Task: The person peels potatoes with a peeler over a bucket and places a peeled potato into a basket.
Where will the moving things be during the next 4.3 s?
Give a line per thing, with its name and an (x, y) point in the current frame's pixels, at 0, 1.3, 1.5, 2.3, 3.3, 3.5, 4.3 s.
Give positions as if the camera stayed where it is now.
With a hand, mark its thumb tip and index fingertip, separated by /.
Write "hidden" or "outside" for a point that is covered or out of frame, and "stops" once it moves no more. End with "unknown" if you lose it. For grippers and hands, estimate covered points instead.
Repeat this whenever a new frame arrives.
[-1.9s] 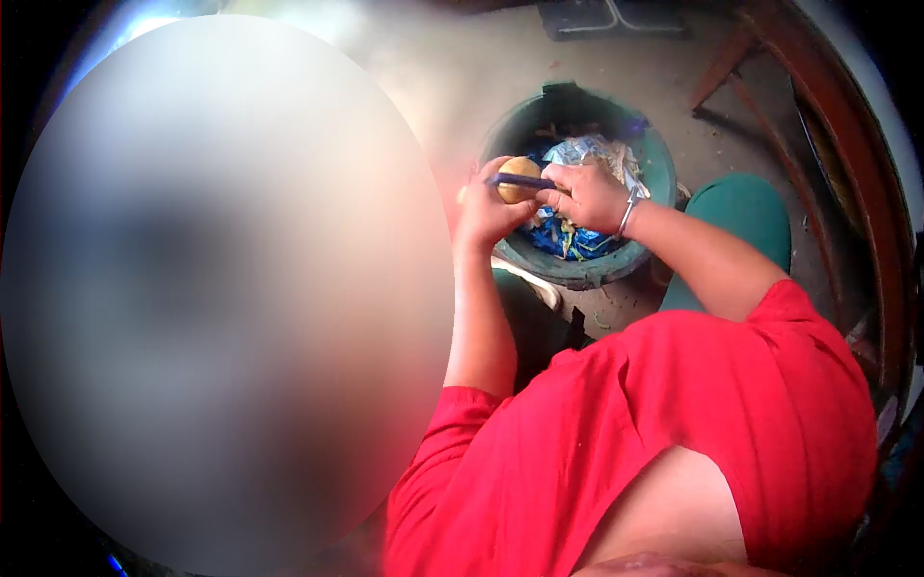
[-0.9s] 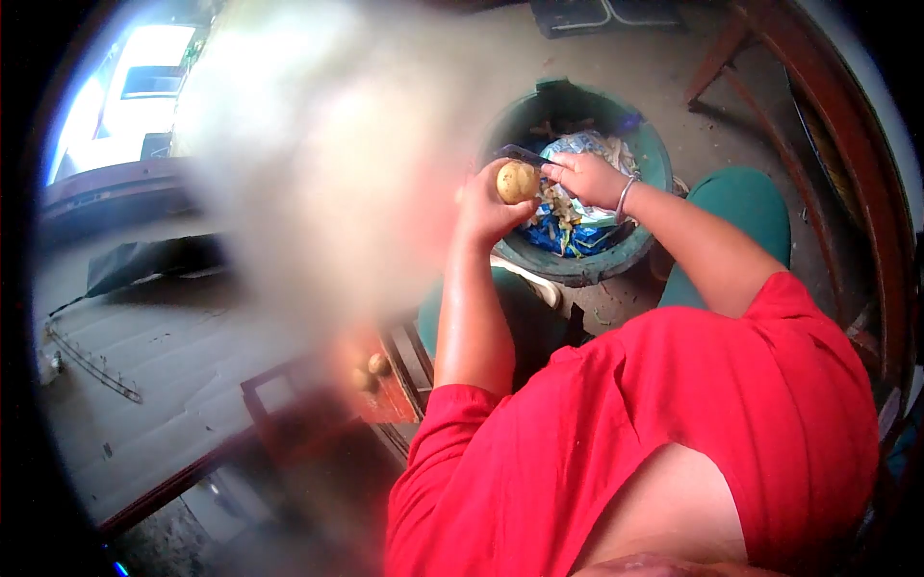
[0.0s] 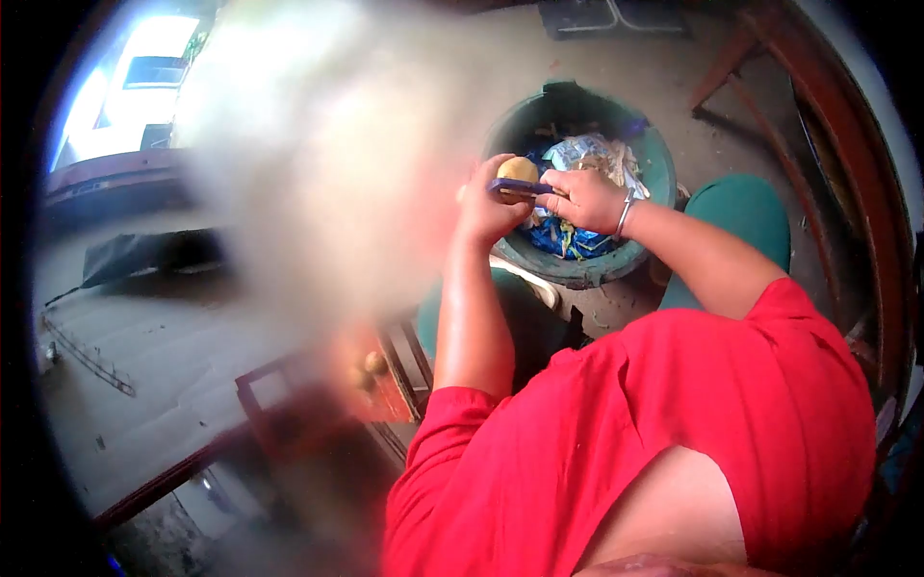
purple and green peeler: (533, 188) (536, 176) (540, 162) (541, 171) (558, 164) (559, 191) (576, 173)
left hand: (528, 200)/(511, 160) (536, 203)/(521, 166) (535, 199)/(521, 165) (540, 202)/(531, 174) (537, 200)/(522, 158) (536, 196)/(517, 154) (534, 204)/(520, 173)
right hand: (541, 201)/(552, 194) (541, 189)/(555, 183) (548, 176)/(562, 171) (546, 185)/(560, 182) (558, 174)/(569, 189) (560, 201)/(583, 213) (587, 200)/(590, 181)

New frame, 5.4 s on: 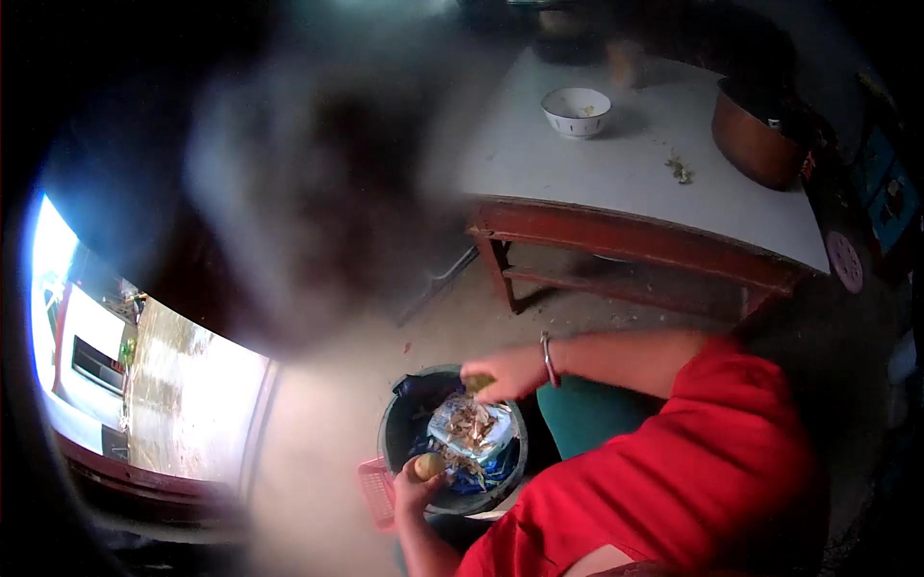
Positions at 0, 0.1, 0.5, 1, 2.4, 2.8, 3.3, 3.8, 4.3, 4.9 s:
yellow potato: (429, 464) (431, 462) (424, 411) (473, 226) (533, 154) stops
purple and green peeler: (465, 382) (465, 332) (598, 62) (666, 59) hidden hidden hidden hidden hidden hidden
left hand: (442, 475)/(425, 458) (445, 473)/(428, 455) (439, 423)/(418, 402) (493, 241)/(466, 206) (548, 168)/(521, 136) (546, 169)/(518, 138) stops
right hand: (479, 404)/(461, 382) (493, 355)/(477, 336) (594, 84)/(592, 82) (652, 68)/(654, 74) (629, 84)/(634, 86) (619, 57)/(616, 62) (615, 54)/(613, 60) (607, 63)/(606, 65) (610, 63)/(607, 63) (615, 63)/(612, 63)

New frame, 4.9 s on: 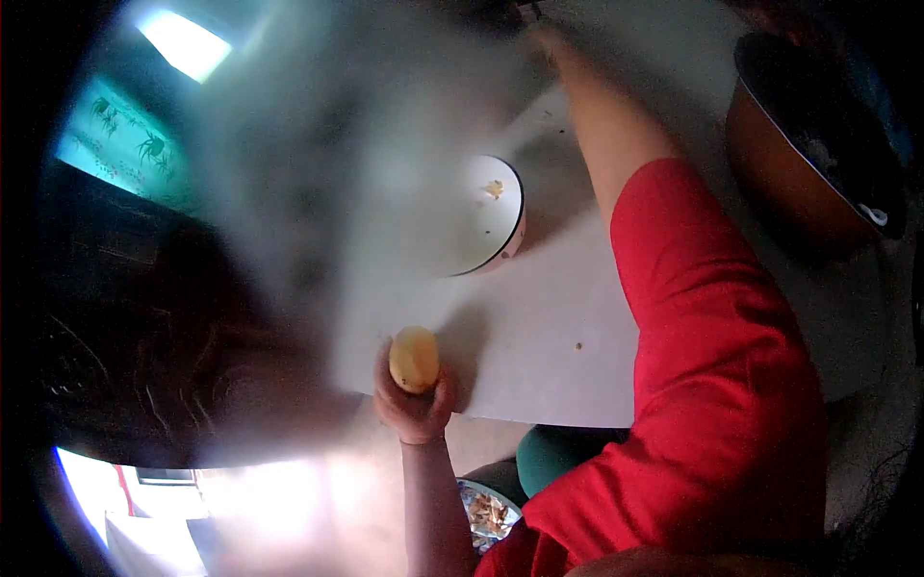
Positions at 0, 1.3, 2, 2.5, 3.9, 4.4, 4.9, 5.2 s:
right hand: (530, 31)/(527, 32) (530, 25)/(529, 28) (536, 21)/(536, 25) (550, 25)/(549, 30) (519, 29)/(524, 21) (521, 22)/(527, 16) (521, 20)/(530, 19) (521, 13)/(531, 16)

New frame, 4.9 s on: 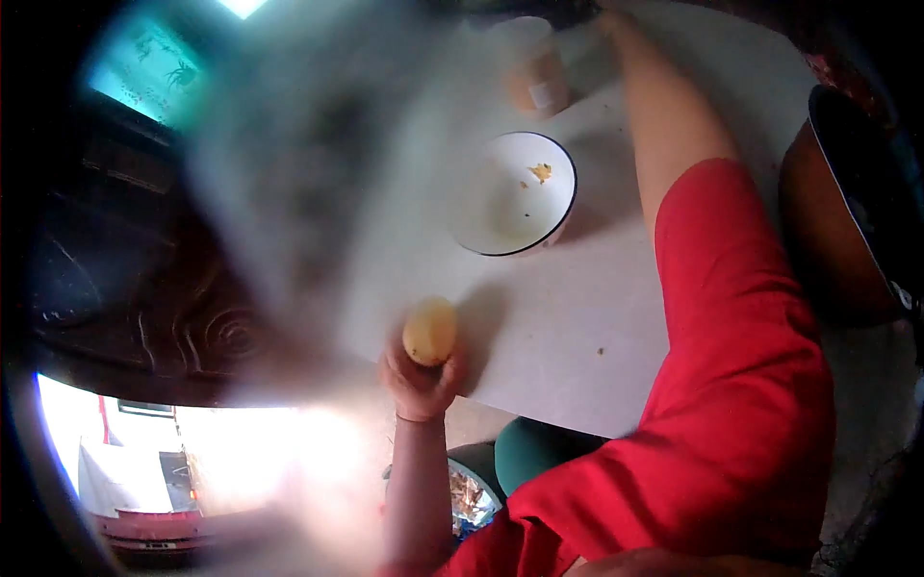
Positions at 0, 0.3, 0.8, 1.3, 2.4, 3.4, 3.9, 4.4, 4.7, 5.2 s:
yellow potato: (430, 330) (430, 330) (428, 327) (381, 405) (396, 556) (401, 558) (405, 551) stops
purple and green peeler: hidden hidden hidden hidden (327, 541) (401, 525) (390, 526) (370, 535) (381, 546) (390, 552)
left hand: (453, 347)/(406, 308) (451, 349)/(406, 308) (461, 340)/(412, 301) (407, 411)/(355, 391) (409, 563)/(392, 549) (411, 566)/(395, 551) (416, 560)/(402, 545) stops
right hand: (592, 11)/(600, 11) (594, 4)/(602, 9) outside outside (356, 555)/(341, 538) (415, 532)/(420, 528) (405, 535)/(408, 527) (385, 541)/(388, 539) (394, 552)/(399, 548) (401, 556)/(405, 552)

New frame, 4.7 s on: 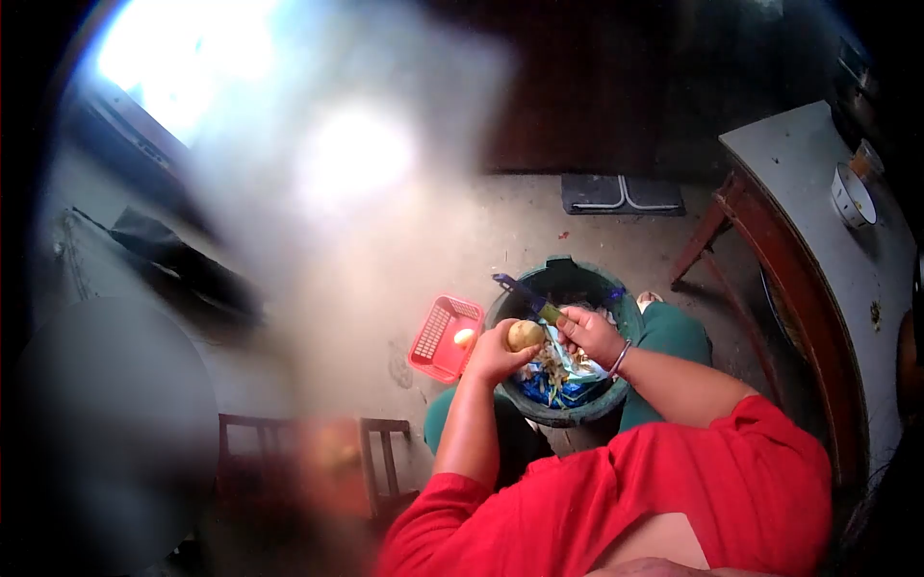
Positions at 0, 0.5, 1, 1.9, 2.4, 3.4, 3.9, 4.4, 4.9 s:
purple and green peeler: (539, 306) (543, 320) (536, 323) (547, 315) (552, 316) (543, 308) (549, 321) (548, 325) (548, 328)
left hand: (533, 350)/(521, 326) (538, 353)/(525, 327) (537, 351)/(521, 330) (534, 347)/(524, 314) (544, 354)/(532, 315) (553, 370)/(536, 319) stops
right hand: (558, 321)/(551, 325) (559, 333)/(554, 335) (552, 339)/(546, 337) (551, 339)/(553, 329) (552, 339)/(554, 330) (548, 341)/(548, 326) stops

